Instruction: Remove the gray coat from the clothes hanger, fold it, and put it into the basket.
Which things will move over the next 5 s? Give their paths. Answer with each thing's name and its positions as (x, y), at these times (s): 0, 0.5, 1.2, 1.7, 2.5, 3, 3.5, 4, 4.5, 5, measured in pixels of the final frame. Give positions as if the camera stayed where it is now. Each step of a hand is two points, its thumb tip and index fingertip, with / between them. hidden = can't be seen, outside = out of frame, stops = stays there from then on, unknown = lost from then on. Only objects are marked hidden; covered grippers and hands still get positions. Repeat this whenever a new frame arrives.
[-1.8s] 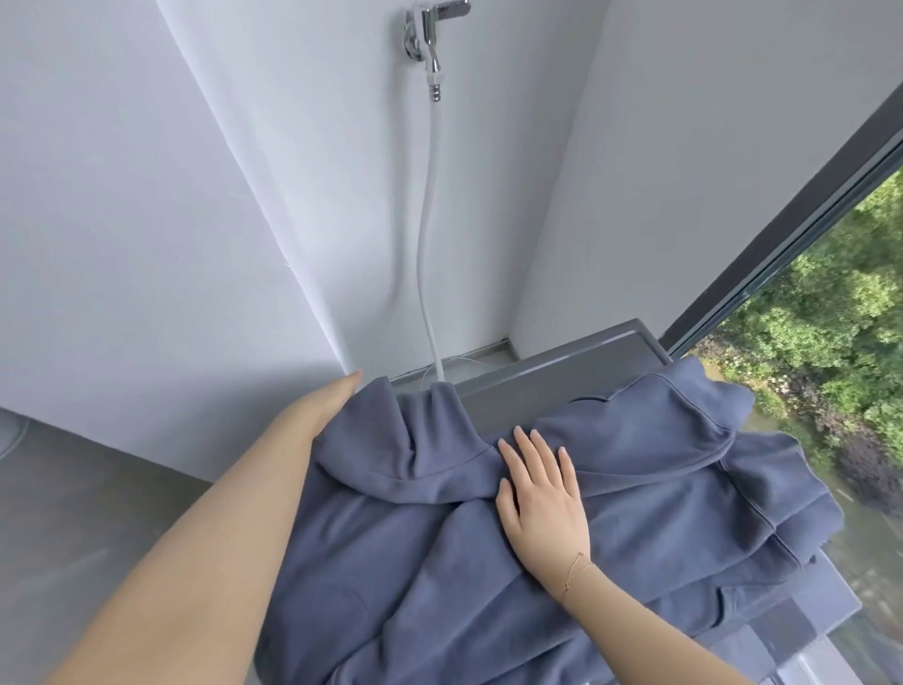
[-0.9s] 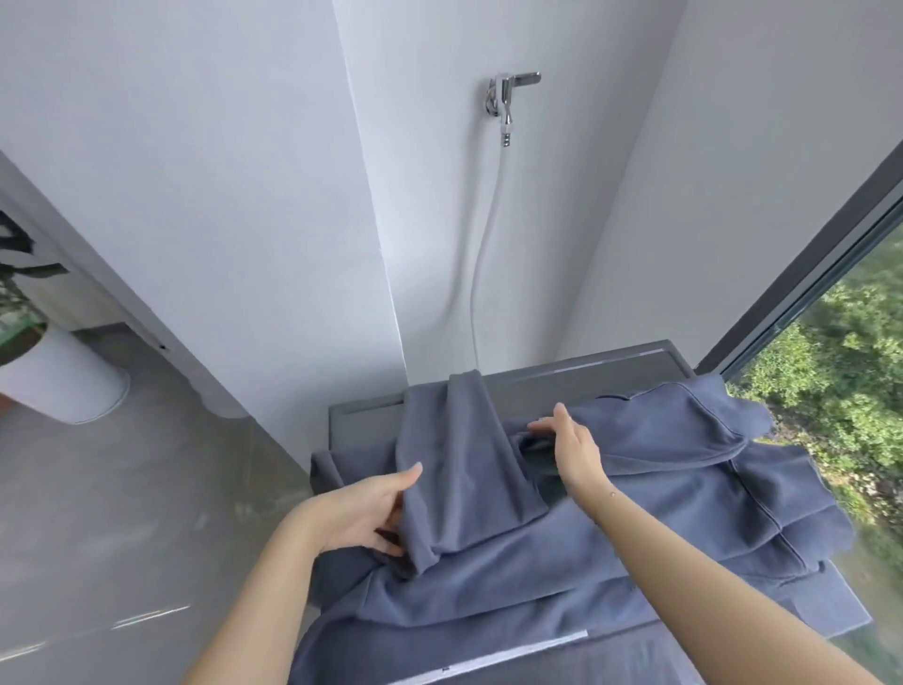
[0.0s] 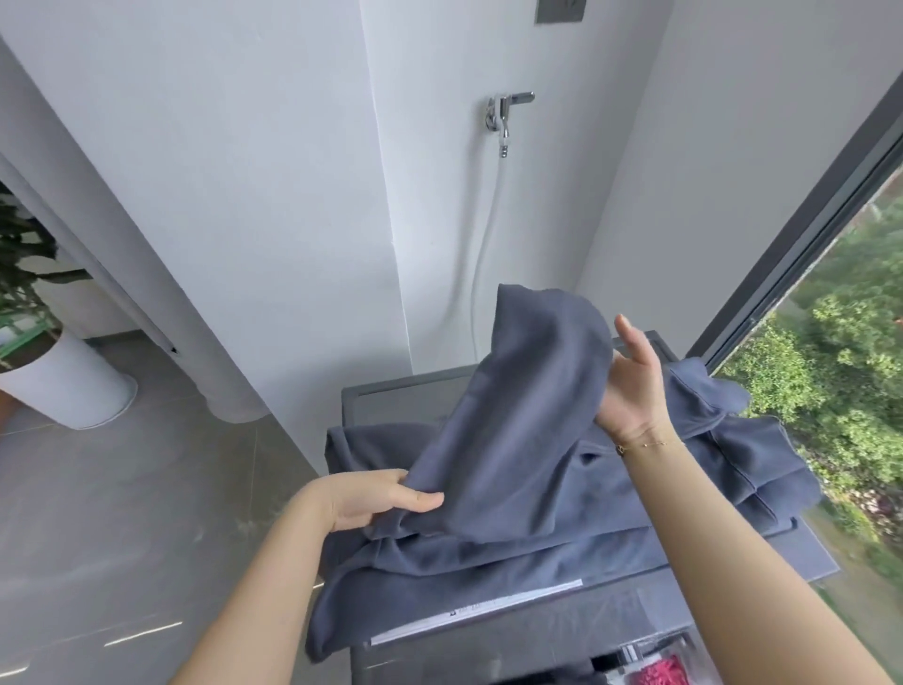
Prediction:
gray zip-up coat: (543, 480) (560, 493) (566, 481) (571, 465) (570, 490) (552, 493) (560, 485) (559, 488) (569, 493) (613, 485)
left hand: (453, 499)/(455, 503) (436, 497)/(438, 515) (426, 482)/(430, 536) (408, 440)/(397, 450) (387, 479)/(393, 445) (378, 442)/(373, 460) (477, 457)/(463, 438) (574, 453)/(565, 417) (657, 463)/(650, 429) (743, 457)/(738, 423)
right hand: (602, 313)/(567, 310) (754, 378)/(722, 354) (673, 414)/(682, 428) (709, 385)/(720, 375) (647, 445)/(620, 418) (688, 420)/(688, 419) (649, 403)/(648, 374) (721, 412)/(765, 396) (731, 429)/(736, 436) (819, 379)/(825, 375)

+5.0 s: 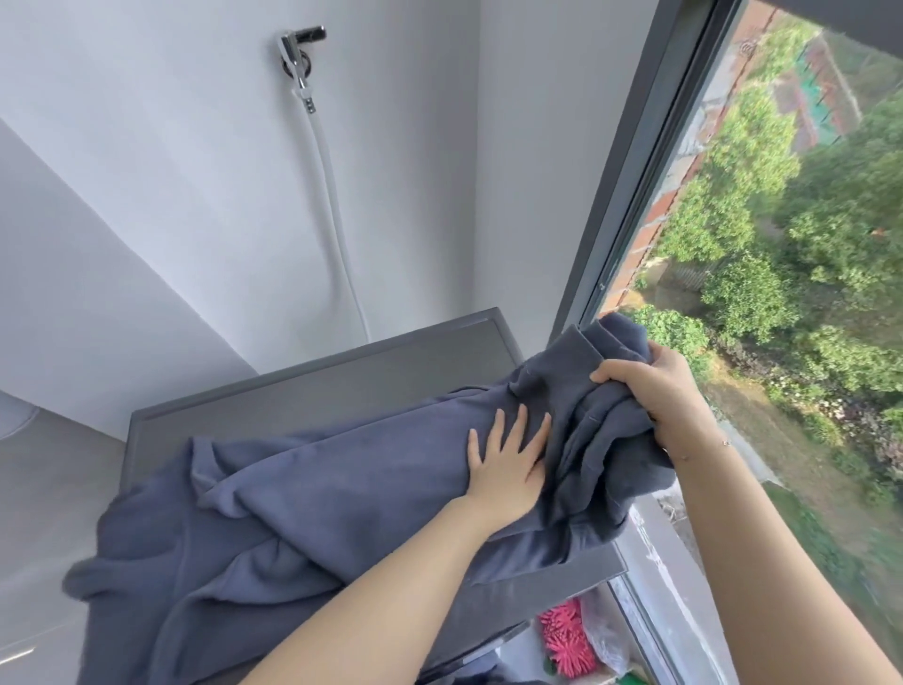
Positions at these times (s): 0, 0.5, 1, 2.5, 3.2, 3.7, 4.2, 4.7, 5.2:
gray zip-up coat: (381, 508) (368, 533) (342, 531) (380, 518) (353, 521) (361, 530) (349, 528) (361, 526) (370, 521)
left hand: (542, 456)/(548, 415) (354, 471)/(375, 452) (101, 559)/(76, 586) (413, 487)/(398, 435) (249, 442)/(246, 445) (253, 463)/(239, 470) (200, 462)/(170, 480) (385, 497)/(369, 448) (405, 486)/(395, 437)
right hand: (594, 375)/(608, 366) (467, 430)/(477, 413) (434, 486)/(430, 440) (493, 424)/(509, 439) (434, 421)/(461, 437) (407, 457)/(415, 460) (433, 459)/(438, 454) (434, 455)/(439, 449) (445, 456)/(449, 449)

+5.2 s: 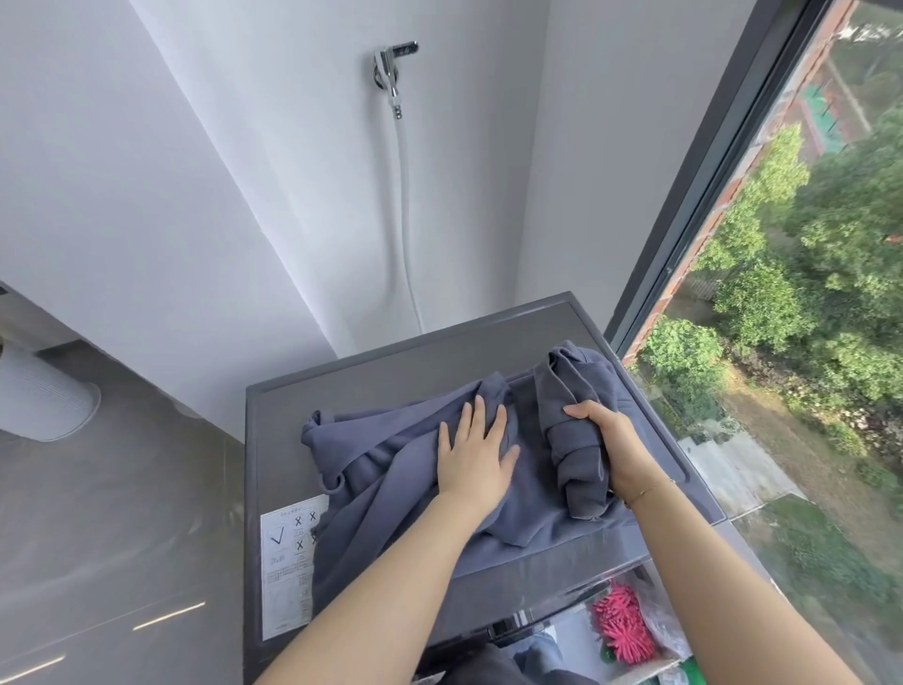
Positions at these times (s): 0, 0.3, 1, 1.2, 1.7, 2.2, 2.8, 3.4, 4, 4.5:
gray zip-up coat: (487, 473) (493, 473) (433, 481) (434, 499) (433, 491) (420, 462) (425, 463) (433, 455) (486, 462) (497, 472)
left hand: (514, 444)/(498, 402) (541, 477)/(537, 431) (346, 464)/(369, 461) (298, 459)/(338, 474) (345, 478)/(326, 476) (387, 490)/(395, 496) (283, 510)/(303, 486) (306, 495)/(334, 478) (430, 457)/(447, 410) (442, 412)/(445, 443)
right hand: (564, 408)/(557, 407) (566, 410)/(559, 406) (413, 394)/(434, 412) (376, 454)/(372, 464) (405, 495)/(410, 454) (421, 455)/(407, 412) (448, 599)/(416, 519) (458, 541)/(468, 529) (581, 470)/(570, 495) (587, 426)/(591, 462)

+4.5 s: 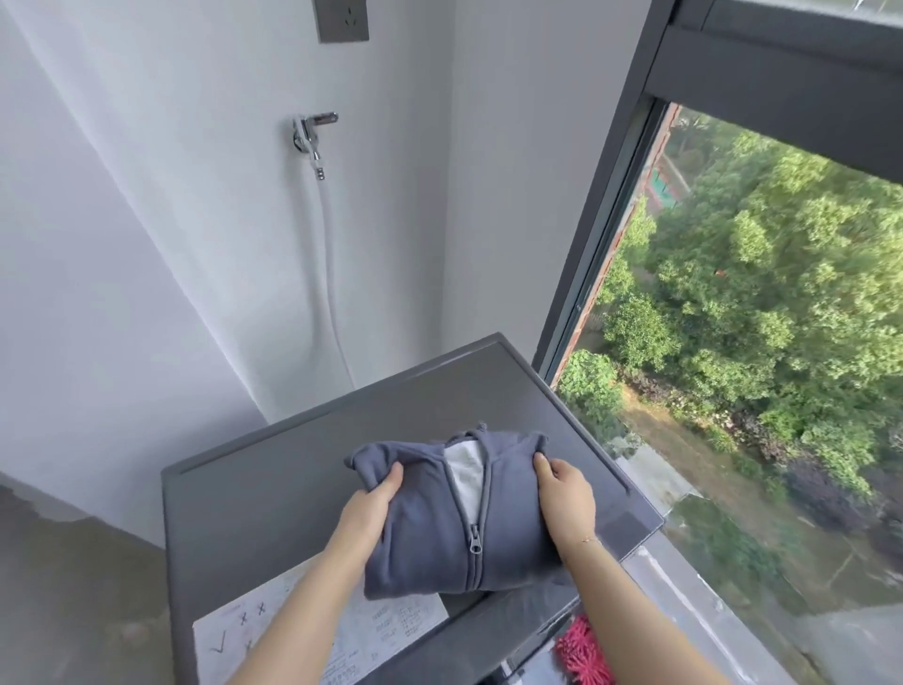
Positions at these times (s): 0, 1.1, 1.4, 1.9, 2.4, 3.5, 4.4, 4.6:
gray zip-up coat: (463, 516) (458, 487) (453, 490) (457, 490) (441, 496) outside outside outside
left hand: (402, 463)/(405, 495) (375, 422)/(378, 460) (376, 436)/(372, 466) (426, 454)/(349, 460) (401, 481)/(395, 494) outside outside outside
right hand: (540, 455)/(549, 488) (495, 449)/(495, 425) (490, 447)/(487, 427) (521, 462)/(552, 467) (487, 452)/(492, 473) outside outside outside

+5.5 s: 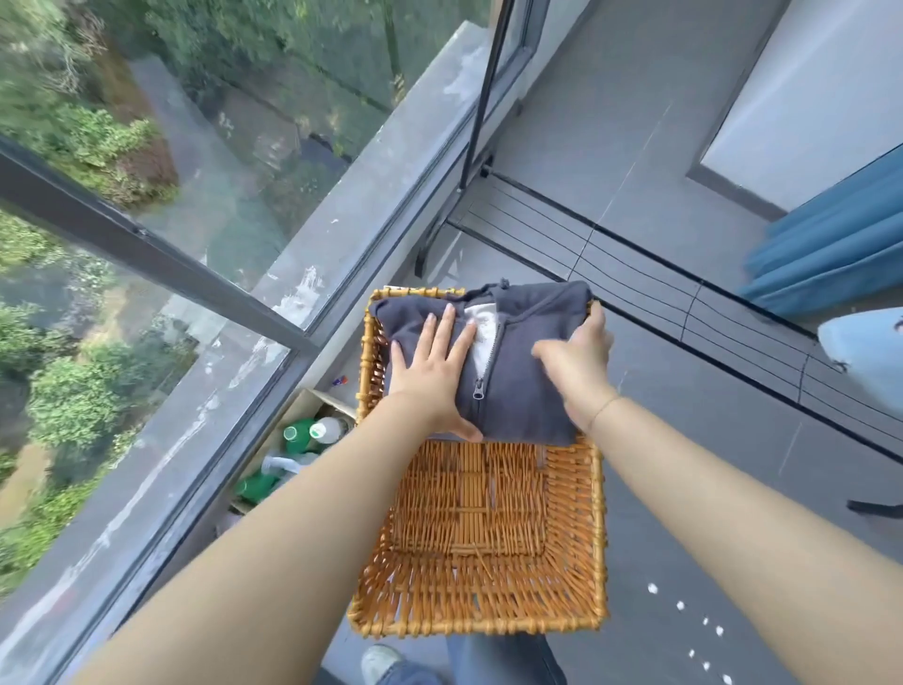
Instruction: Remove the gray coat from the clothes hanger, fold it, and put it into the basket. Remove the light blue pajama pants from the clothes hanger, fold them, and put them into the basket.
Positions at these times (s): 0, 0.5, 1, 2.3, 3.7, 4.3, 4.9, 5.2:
left hand: (481, 438)/(470, 318) (476, 430)/(471, 313) (475, 418)/(475, 324) unknown
right hand: (534, 344)/(583, 307) (498, 426)/(518, 313) (522, 409)/(519, 322) unknown

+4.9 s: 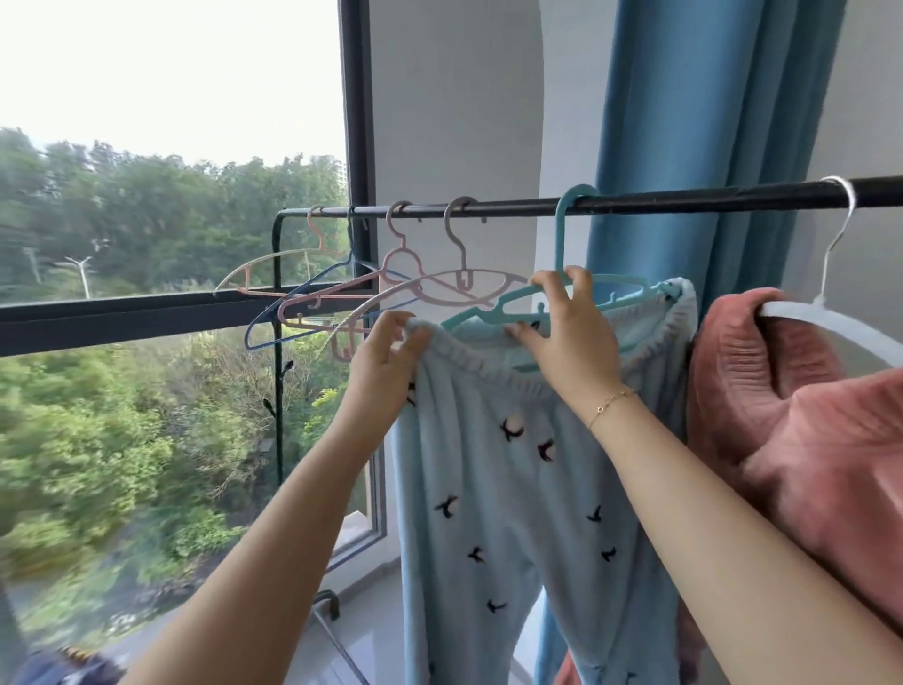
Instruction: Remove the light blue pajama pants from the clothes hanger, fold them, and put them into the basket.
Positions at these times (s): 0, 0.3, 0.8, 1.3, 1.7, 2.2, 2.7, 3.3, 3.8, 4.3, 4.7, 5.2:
light blue pajama pants: (536, 487) (532, 503) (529, 560) (480, 609) (440, 661) outside outside hidden hidden hidden hidden hidden
teal plastic hanger: (562, 299) (562, 302) (539, 307) (537, 318) (541, 322) (541, 322) hidden hidden hidden hidden hidden hidden
left hand: (431, 323)/(430, 330) (405, 360)/(411, 365) (410, 401)/(422, 411) (436, 402)/(451, 414) (434, 434)/(450, 446) (314, 522)/(336, 529) outside unknown
right hand: (510, 323)/(530, 288) (516, 325)/(535, 289) (508, 324)/(533, 268) (525, 320)/(562, 268) (577, 417)/(573, 380) (407, 659)/(385, 640) outside outside unknown

